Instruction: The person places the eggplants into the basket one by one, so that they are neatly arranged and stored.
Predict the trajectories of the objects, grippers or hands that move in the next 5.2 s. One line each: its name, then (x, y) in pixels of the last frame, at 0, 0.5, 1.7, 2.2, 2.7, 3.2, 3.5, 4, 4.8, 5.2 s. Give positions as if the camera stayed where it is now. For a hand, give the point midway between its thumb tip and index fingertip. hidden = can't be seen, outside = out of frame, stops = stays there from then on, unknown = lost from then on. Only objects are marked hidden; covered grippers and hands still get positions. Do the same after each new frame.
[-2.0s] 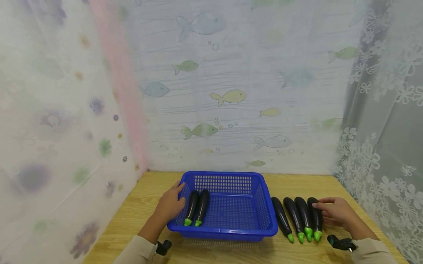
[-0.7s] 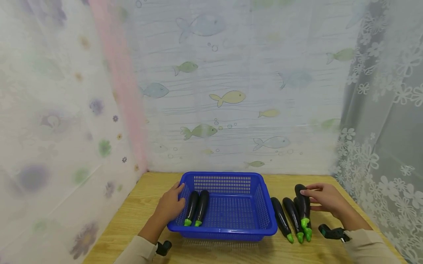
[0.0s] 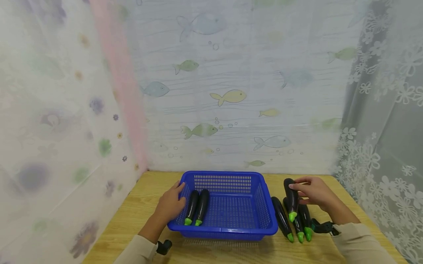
dark purple eggplant with green stem: (291, 199) (284, 195) (259, 195) (251, 194) (242, 195) (233, 197) (229, 199) (225, 201) (221, 205) (219, 206)
right hand: (290, 183) (282, 180) (257, 180) (248, 179) (240, 181) (231, 184) (227, 186) (223, 188) (219, 192) (218, 194)

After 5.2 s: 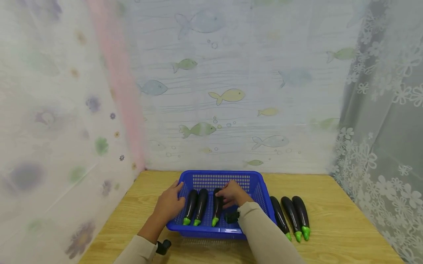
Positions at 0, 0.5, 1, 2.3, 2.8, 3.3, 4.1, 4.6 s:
right hand: (217, 194) (214, 194) (213, 195) (214, 189) (217, 184) (225, 183) (251, 177) (270, 177)

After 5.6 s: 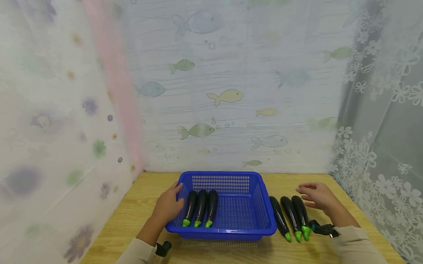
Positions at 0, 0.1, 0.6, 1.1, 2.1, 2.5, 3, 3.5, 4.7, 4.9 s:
dark purple eggplant with green stem: (301, 216) (301, 216) (301, 216) (301, 216) (302, 217) (303, 214) (301, 207) (295, 199) (271, 191) (267, 191)
right hand: (296, 186) (297, 188) (302, 196) (300, 200) (299, 201) (300, 199) (299, 191) (293, 183) (269, 177) (265, 177)

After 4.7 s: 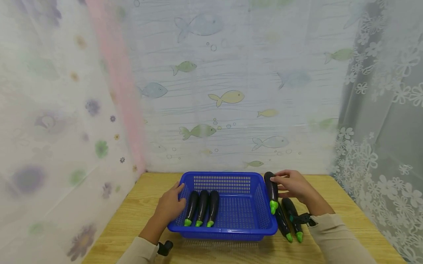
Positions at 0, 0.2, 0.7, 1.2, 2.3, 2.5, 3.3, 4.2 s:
dark purple eggplant with green stem: (272, 191) (268, 191) (255, 190) (240, 194) (231, 205) (229, 206) (227, 208) (224, 208)
right hand: (270, 177) (266, 178) (253, 176) (238, 180) (230, 191) (228, 193) (227, 196) (227, 197)

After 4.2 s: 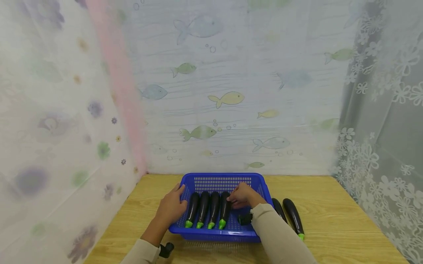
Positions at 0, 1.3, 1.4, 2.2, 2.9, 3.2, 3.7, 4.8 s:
right hand: (227, 198) (230, 195) (229, 194) (236, 184) (252, 181) (261, 181) (278, 185) (288, 199)

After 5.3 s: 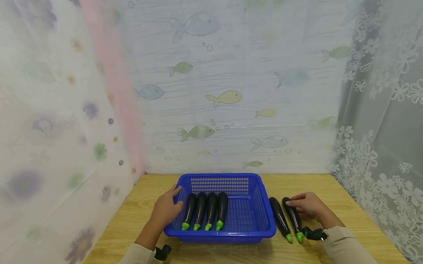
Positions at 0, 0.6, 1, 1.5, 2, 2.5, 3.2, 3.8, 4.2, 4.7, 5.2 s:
dark purple eggplant with green stem: (293, 218) (294, 213) (292, 209) (286, 200) (278, 195) (267, 193) (254, 193) (242, 197) (237, 200) (233, 201) (234, 206)
right hand: (287, 200) (289, 196) (287, 191) (283, 184) (275, 174) (265, 172) (250, 173) (240, 178) (235, 182) (233, 184) (232, 190)

